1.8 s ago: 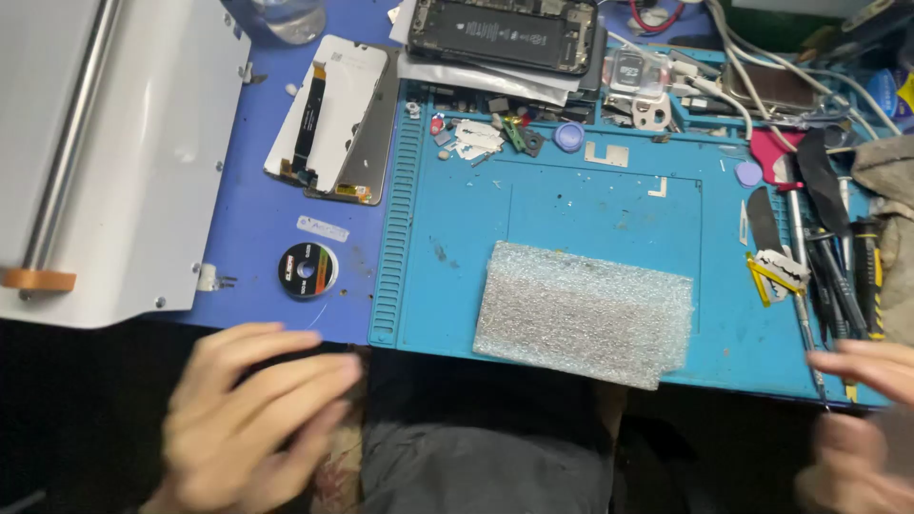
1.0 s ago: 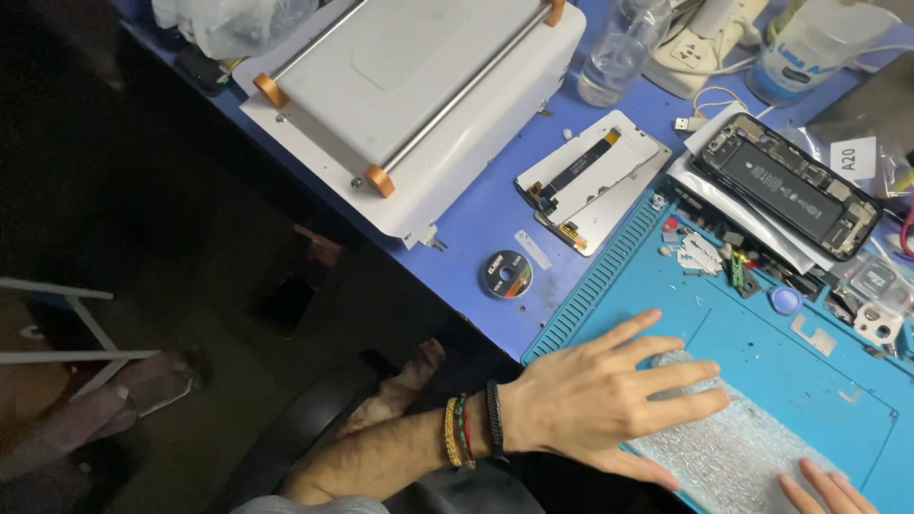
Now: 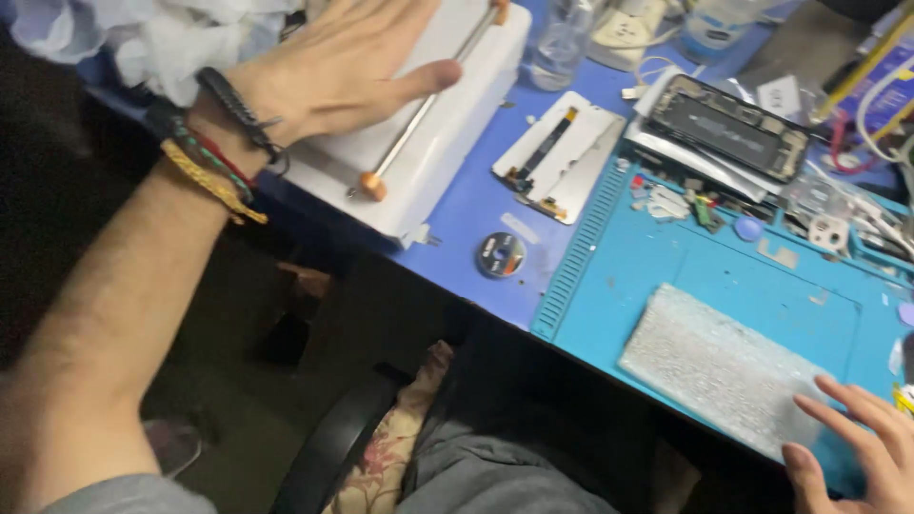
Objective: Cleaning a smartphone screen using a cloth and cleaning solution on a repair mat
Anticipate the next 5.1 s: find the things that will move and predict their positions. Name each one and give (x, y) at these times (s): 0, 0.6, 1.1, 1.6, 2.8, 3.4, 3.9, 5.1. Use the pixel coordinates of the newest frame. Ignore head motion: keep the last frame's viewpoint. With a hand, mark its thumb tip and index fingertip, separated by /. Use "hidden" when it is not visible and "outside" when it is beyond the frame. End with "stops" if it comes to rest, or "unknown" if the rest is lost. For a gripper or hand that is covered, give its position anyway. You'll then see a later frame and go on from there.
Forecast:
cracked phone screen with white back and flex cable: (548, 148) (548, 148) (548, 148) (548, 148) (565, 126) (570, 82) (620, 142) (769, 369)
black phone screen with gray metallic back: (587, 171) (587, 171) (587, 171) (587, 171) (587, 171) (587, 171) hidden (583, 147)
left hand: (464, 69)/outside outside (463, 70)/(474, 32) (261, 75)/(280, 136) (575, 163)/(574, 117) (561, 100)/(577, 82) (662, 101)/(674, 64) (595, 169)/(555, 126)

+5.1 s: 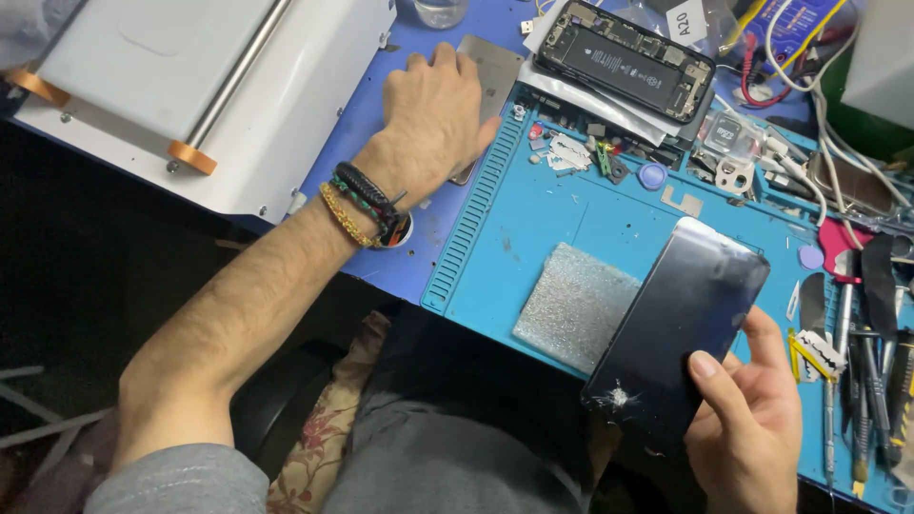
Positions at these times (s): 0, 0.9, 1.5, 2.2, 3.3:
cracked phone screen with white back and flex cable: (674, 331) (653, 305) (557, 208) (454, 103) (454, 103)
black phone screen with gray metallic back: (483, 97) (435, 61) (411, 174) (549, 300) (687, 367)
left hand: (502, 122)/(456, 74) (403, 42)/outside (357, 162)/(370, 76) (516, 298)/(512, 203) (552, 294)/(532, 223)
right hand: (701, 358)/(720, 299) (675, 330)/(702, 268) (415, 136)/(422, 95) (582, 325)/(583, 277) (716, 438)/(733, 387)

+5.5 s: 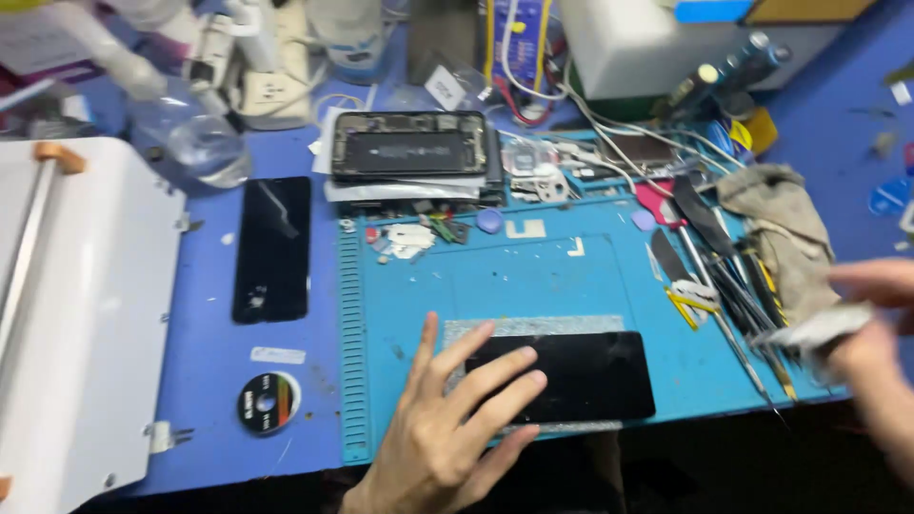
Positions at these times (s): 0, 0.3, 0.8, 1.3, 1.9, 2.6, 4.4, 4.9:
black phone screen with gray metallic back: (560, 378) (542, 375) stops
small white cleaning cloth: (814, 331) (521, 454) (485, 503) outside (449, 449) (396, 448) outside outside
clear plastic spray bottle: (183, 126) (183, 126) (183, 126) hidden hidden hidden outside (444, 484)
left hand: (533, 425)/(541, 378) (545, 460)/(535, 420) (435, 495)/(440, 480) (368, 476)/(365, 492) (407, 466)/(397, 450) outside outside/(227, 511) outside
right hand: (849, 329)/(834, 281) (559, 437)/(553, 430) (510, 493)/(512, 469) (451, 488)/(447, 462) (488, 417)/(492, 426) (442, 390)/(439, 411) outside outside

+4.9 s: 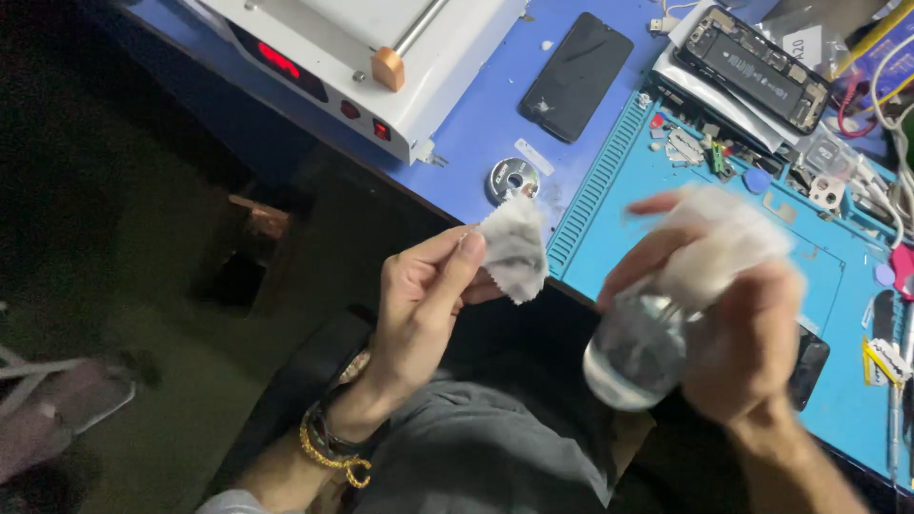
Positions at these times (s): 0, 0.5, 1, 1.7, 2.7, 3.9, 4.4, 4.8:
black phone screen with gray metallic back: (800, 364) (800, 364) (800, 364) (800, 364) (845, 305) (772, 280) (776, 273) (785, 264)
small white cleaning cloth: (514, 250) (519, 307) (610, 322) (758, 402) (837, 406) (770, 316) (785, 318) (771, 318)
left hand: (478, 243)/(517, 236) (531, 281)/(527, 297) (613, 301)/(619, 303) (770, 388)/(754, 392) (742, 334)/(781, 271) (684, 319)/(738, 213) (689, 311)/(732, 266) (758, 320)/(747, 291)

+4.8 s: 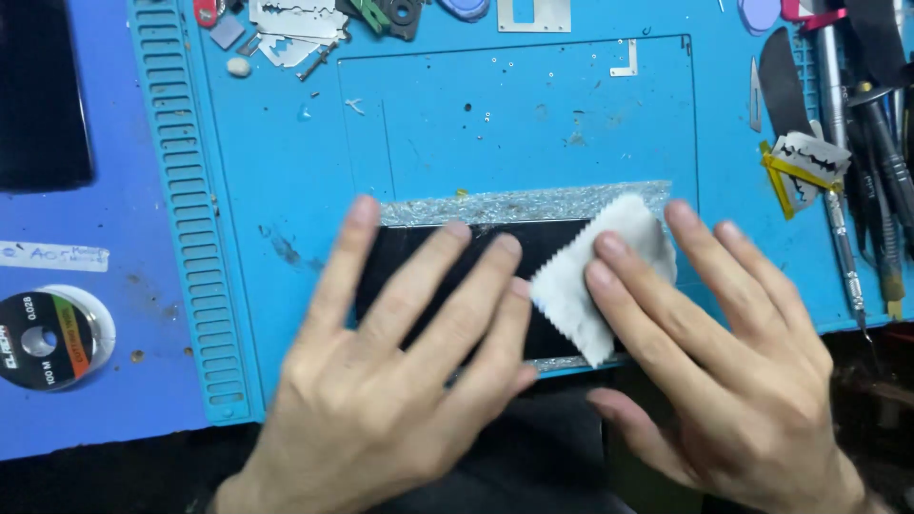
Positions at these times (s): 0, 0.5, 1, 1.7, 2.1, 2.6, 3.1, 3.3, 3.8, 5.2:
small white cleaning cloth: (600, 277) (616, 280) (628, 282) (607, 242) (654, 256) (647, 263) (627, 258) (630, 236) (632, 255) hidden
left hand: (551, 369)/(521, 298) (544, 316)/(530, 304) (538, 331)/(541, 298) (544, 329)/(544, 295) (538, 329)/(544, 298) (552, 321)/(552, 292) (548, 321)/(550, 293) (547, 320)/(549, 294) (549, 316)/(549, 289) (542, 320)/(548, 286)
right hand: (595, 397)/(591, 272) (645, 279)/(626, 270) (651, 275)/(645, 268) (623, 246)/(614, 227) (685, 254)/(667, 231) (667, 291)/(658, 252) (638, 287)/(631, 245) (638, 268)/(637, 233) (648, 264)/(646, 246) unknown

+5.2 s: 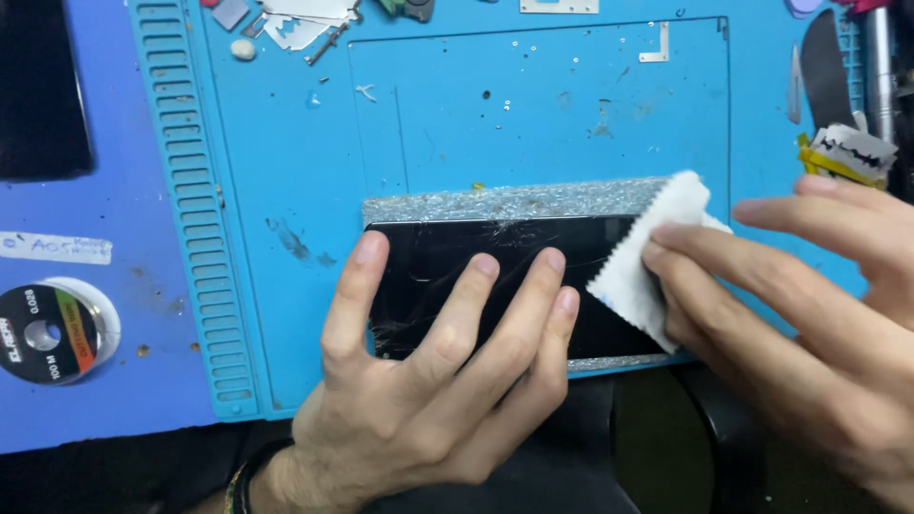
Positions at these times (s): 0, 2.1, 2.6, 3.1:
black phone screen with gray metallic back: (523, 290) (539, 291) stops
small white cleaning cloth: hidden (665, 233) (674, 233) (684, 233)
left hand: (560, 331)/(567, 295) (568, 332)/(576, 301) (576, 329)/(582, 297) (575, 339)/(584, 303)

